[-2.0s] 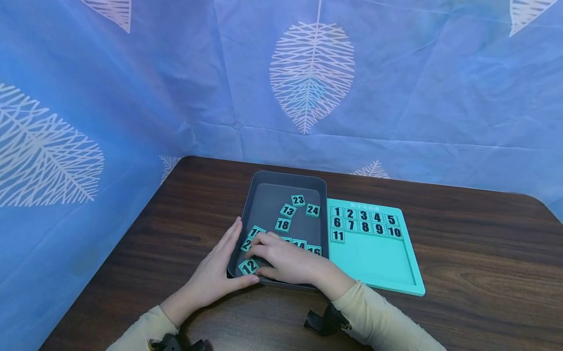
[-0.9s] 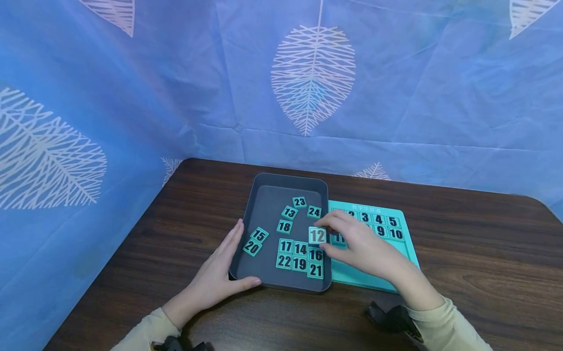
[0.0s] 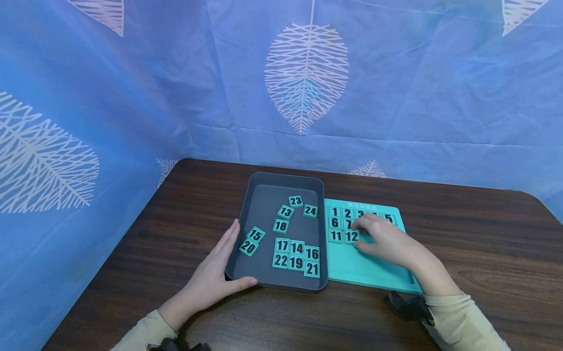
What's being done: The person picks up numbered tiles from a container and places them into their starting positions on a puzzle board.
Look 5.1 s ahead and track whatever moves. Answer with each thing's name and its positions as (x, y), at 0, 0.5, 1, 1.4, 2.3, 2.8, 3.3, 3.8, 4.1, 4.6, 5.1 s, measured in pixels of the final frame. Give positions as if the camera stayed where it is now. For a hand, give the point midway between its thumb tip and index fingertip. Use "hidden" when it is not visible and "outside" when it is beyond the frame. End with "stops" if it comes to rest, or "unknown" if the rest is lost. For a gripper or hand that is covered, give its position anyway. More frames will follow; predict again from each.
teal number 13 tile: (285, 212) (285, 212) (285, 212) (285, 212) (285, 211) (286, 213) (289, 212) (333, 222) (355, 231) (366, 239) (364, 240)
right hand: (359, 238) (359, 239) (357, 238) (344, 223) (291, 208) (290, 213) (295, 212) (338, 222) (360, 232) (372, 240) (370, 241)

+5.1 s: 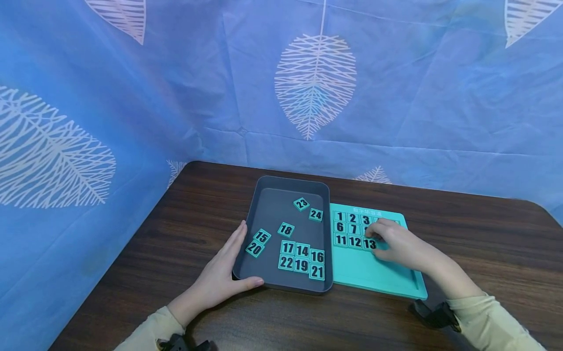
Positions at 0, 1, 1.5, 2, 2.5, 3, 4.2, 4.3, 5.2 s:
teal number 14 tile: (302, 251) (302, 251) (302, 251) (302, 251) (303, 250) (303, 250) (386, 244) stops
right hand: (375, 245) (365, 229) (341, 231) (310, 246) (306, 249) (305, 250) (389, 245) stops

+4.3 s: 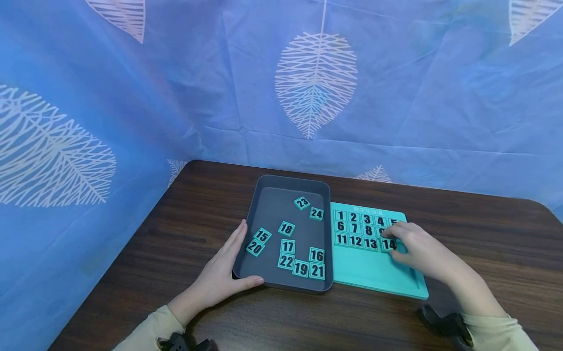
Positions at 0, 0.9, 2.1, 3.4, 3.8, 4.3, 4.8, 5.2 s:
teal number 15 tile: (262, 235) (262, 235) (262, 235) (261, 237) (264, 241) (267, 241) (269, 246) (291, 238)
right hand: (391, 245) (388, 247) (345, 221) (264, 235) (263, 243) (266, 243) (268, 246) (291, 238)

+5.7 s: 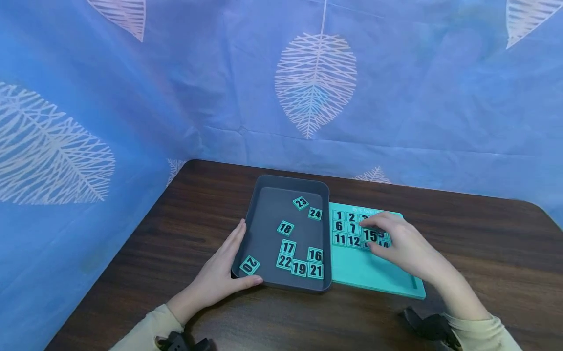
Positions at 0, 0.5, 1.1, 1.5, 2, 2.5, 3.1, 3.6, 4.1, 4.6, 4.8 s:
teal number 15 tile: (370, 236) (403, 241) (401, 248) stops
teal number 16 tile: (315, 254) (315, 254) (315, 254) (315, 254) (315, 254) (315, 254) (315, 255) (315, 253) (313, 250) (341, 231) (349, 239)
right hand: (370, 233) (402, 241) (402, 249) (400, 249) (395, 246) (343, 245) (314, 252) (314, 254) (312, 250) (339, 233) (348, 239)

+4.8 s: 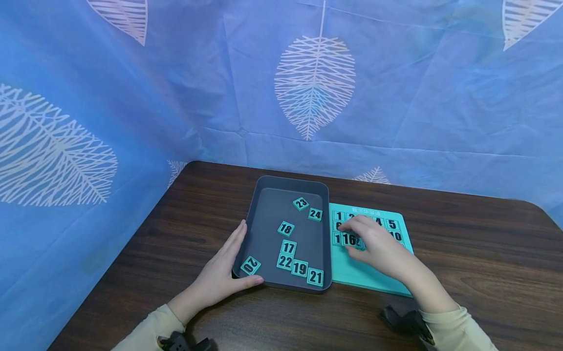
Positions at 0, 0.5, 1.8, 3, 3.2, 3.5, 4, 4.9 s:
teal number 16 tile: (349, 239) (344, 250) stops
right hand: (348, 239) (344, 251) (340, 254) (340, 253) (342, 248) (327, 241) (295, 246) (294, 250)

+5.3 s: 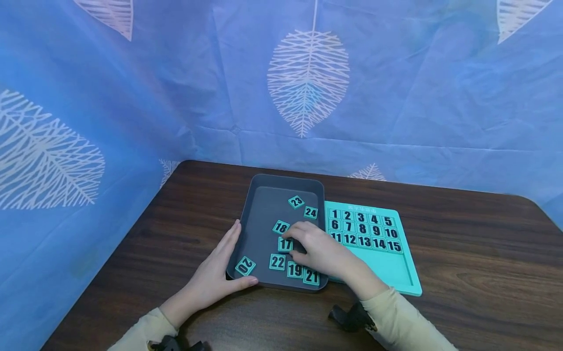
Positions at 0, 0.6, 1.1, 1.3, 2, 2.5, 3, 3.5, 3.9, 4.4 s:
teal number 17 tile: (285, 245) (328, 234) (354, 250) stops
right hand: (293, 246) (335, 238) (361, 250) (361, 251) (359, 254) (355, 248) (334, 230) (297, 225) (285, 226) (285, 228)

